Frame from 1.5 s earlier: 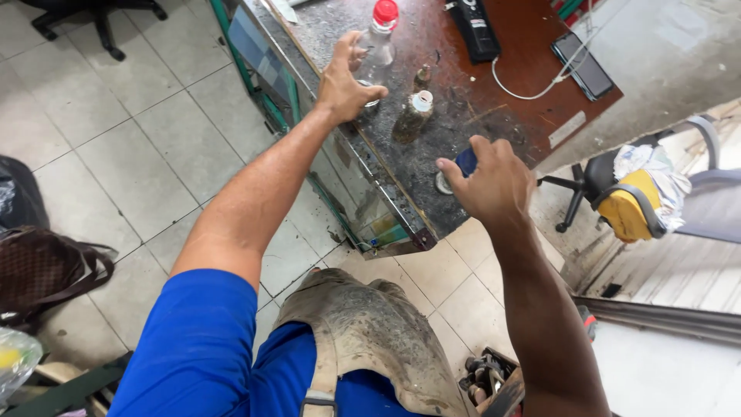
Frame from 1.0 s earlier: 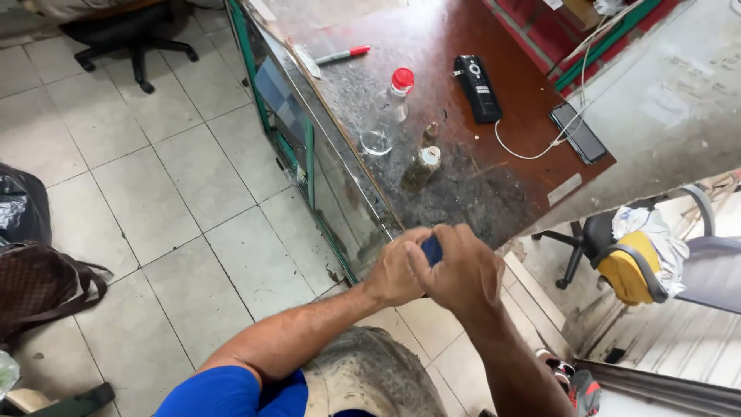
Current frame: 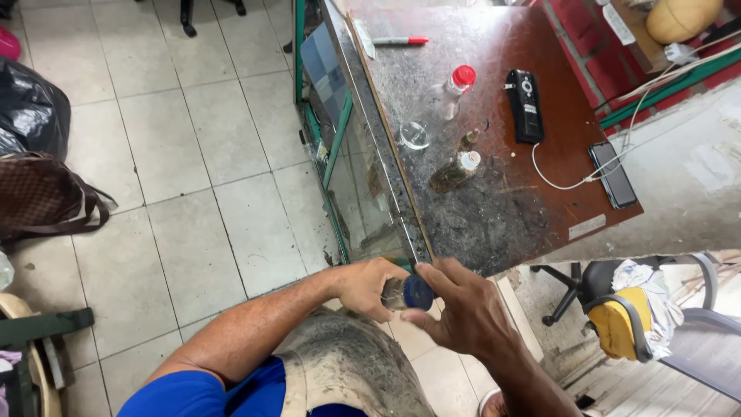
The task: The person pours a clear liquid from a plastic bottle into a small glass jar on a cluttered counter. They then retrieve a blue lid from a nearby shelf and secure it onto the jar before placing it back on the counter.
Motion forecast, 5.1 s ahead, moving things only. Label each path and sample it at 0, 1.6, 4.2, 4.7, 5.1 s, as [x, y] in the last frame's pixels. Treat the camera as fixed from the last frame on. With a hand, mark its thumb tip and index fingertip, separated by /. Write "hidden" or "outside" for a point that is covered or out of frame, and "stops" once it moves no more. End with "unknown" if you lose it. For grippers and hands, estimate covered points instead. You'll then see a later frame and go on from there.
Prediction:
clear bottle: [433, 111] [445, 101] hidden hidden [367, 336]
red bottle cap: [463, 76] [484, 68] hidden hidden hidden
small glass jar: [396, 293] [466, 219] stops
blue jar lid: [418, 292] [488, 234] stops
left hand: [389, 317]/[401, 302] [460, 255]/[457, 199] unknown
right hand: [405, 317]/[419, 280] [468, 80]/[475, 61] unknown

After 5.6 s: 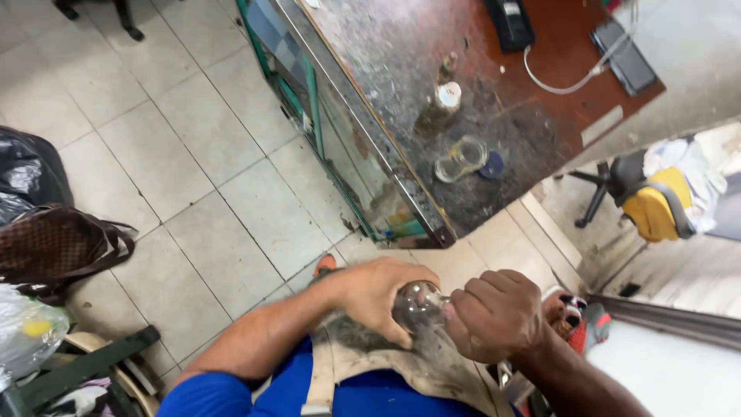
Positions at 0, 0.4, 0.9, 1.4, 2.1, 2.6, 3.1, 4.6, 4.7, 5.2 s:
clear bottle: [418, 308] [406, 297] [400, 334] [402, 333] [402, 330] [402, 330] [399, 328] [388, 325] [387, 326] [394, 326]
red bottle cap: hidden [470, 286] [444, 363] [461, 370] hidden hidden hidden hidden hidden hidden
left hand: [407, 345]/[437, 294] [396, 328]/[448, 307] [385, 344]/[437, 326] [406, 336]/[434, 337] [414, 335]/[441, 337] [414, 341]/[439, 340] [409, 344]/[436, 341] [395, 337]/[430, 341] [395, 337]/[430, 341] [399, 338]/[435, 339]
right hand: [447, 305]/[462, 314] [477, 306]/[461, 268] [448, 374]/[458, 373] [454, 388]/[470, 376] [460, 371]/[485, 370] [453, 367]/[493, 368] [461, 343]/[472, 357] [461, 340]/[481, 349] [462, 343]/[483, 349] [465, 351]/[488, 357]

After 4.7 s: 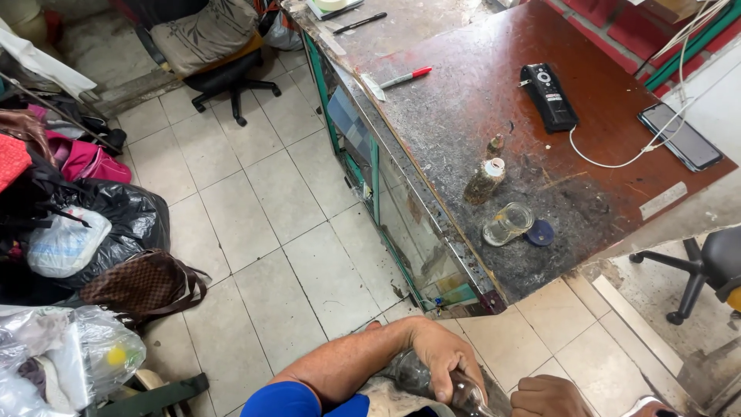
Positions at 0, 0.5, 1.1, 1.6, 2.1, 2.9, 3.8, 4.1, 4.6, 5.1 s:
clear bottle: [434, 381] [441, 382] [447, 386] [451, 381] [452, 389] [452, 401] [473, 353] [468, 363] [467, 334] [557, 295]
red bottle cap: hidden hidden hidden outside outside outside hidden hidden [535, 349] hidden
left hand: [443, 395]/[480, 407] [446, 398]/[487, 407] [449, 395]/[490, 408] [436, 387]/[484, 397] [436, 393]/[480, 406] [441, 411]/outside [485, 391]/[493, 327] [471, 405]/[490, 342] [472, 377]/[493, 316] [526, 304]/[509, 241]
right hand: [514, 407]/outside [517, 416]/outside outside outside outside outside [525, 332]/[520, 347] [521, 352]/[511, 346] [534, 344]/[532, 336] [519, 316]/[566, 275]

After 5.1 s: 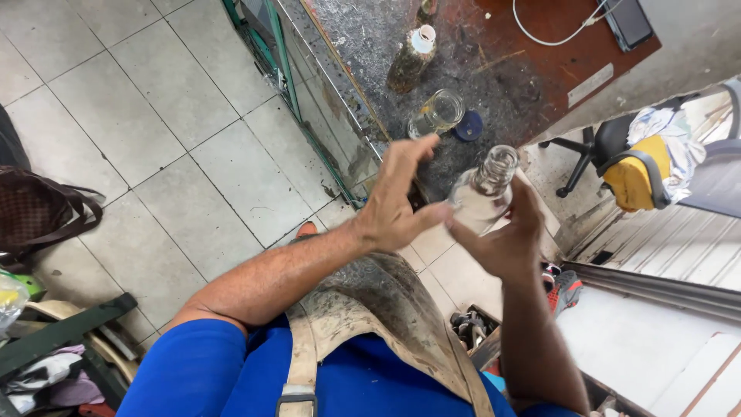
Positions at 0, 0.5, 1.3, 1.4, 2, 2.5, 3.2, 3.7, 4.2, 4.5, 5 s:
clear bottle: [483, 195] [522, 135] [526, 93] [527, 87] [514, 75] [531, 81] [543, 114] [475, 222] [351, 214] [338, 208] [375, 261]
red bottle cap: hidden hidden hidden hidden hidden hidden hidden hidden [421, 222] [415, 193] [438, 258]
left hand: [451, 209]/[437, 135] [442, 141]/[429, 97] [443, 140]/[429, 98] [442, 144]/[429, 99] [447, 143]/[431, 101] [441, 151]/[430, 101] [425, 157]/[410, 100] [402, 271]/[412, 189] [345, 254]/[368, 207] [342, 248]/[340, 186] [385, 299]/[375, 242]
right hand: [443, 219]/[494, 172] [533, 157]/[547, 111] [546, 78]/[529, 73] [520, 59]/[525, 75] [469, 75]/[480, 58] [494, 83]/[498, 60] [544, 112]/[553, 78] [445, 253]/[497, 198] [387, 262]/[439, 188] [432, 278]/[475, 163] [394, 318]/[465, 234]

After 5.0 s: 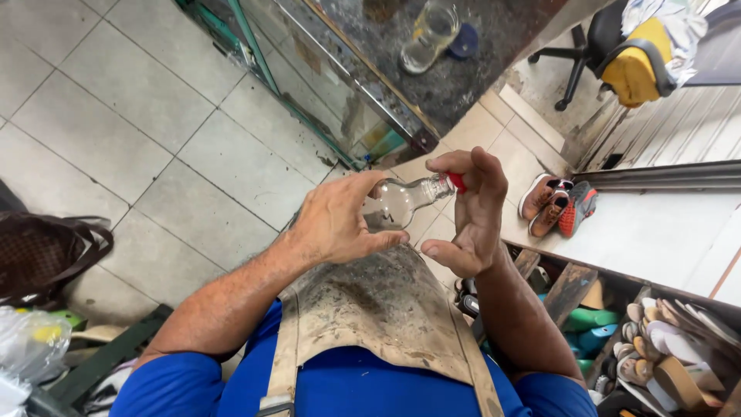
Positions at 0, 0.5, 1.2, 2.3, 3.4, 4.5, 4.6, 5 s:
clear bottle: [390, 205] [402, 253] [372, 269] outside hidden hidden hidden hidden
red bottle cap: [456, 181] [457, 244] hidden outside hidden hidden hidden hidden
small glass jar: [428, 37] [428, 37] [428, 37] [422, 42] hidden outside outside outside
blue jar lid: [464, 42] [464, 42] [464, 42] [442, 20] [453, 408] outside outside outside
left hand: [409, 239]/[386, 186] [423, 286]/[399, 236] [379, 283]/[377, 230] outside [397, 324]/[423, 308] outside outside outside
right hand: [424, 253]/[479, 148] [441, 281]/[445, 224] [370, 282]/[358, 264] [412, 41]/[439, 6] outside/[443, 399] outside outside outside

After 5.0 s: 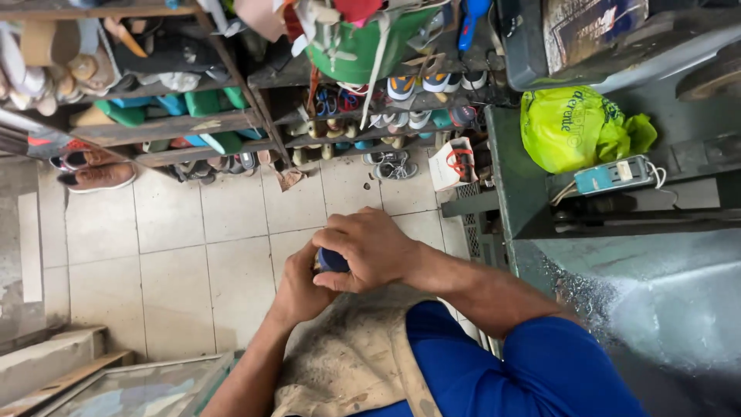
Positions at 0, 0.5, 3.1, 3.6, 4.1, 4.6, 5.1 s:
small glass jar: [375, 179] [471, 86] hidden hidden hidden hidden hidden
blue jar lid: [332, 259] [487, 80] hidden hidden hidden hidden hidden
left hand: [340, 277]/[337, 249] [388, 207]/[371, 183] outside outside outside outside outside
right hand: [319, 278]/[318, 247] [468, 98]/[472, 78] unknown

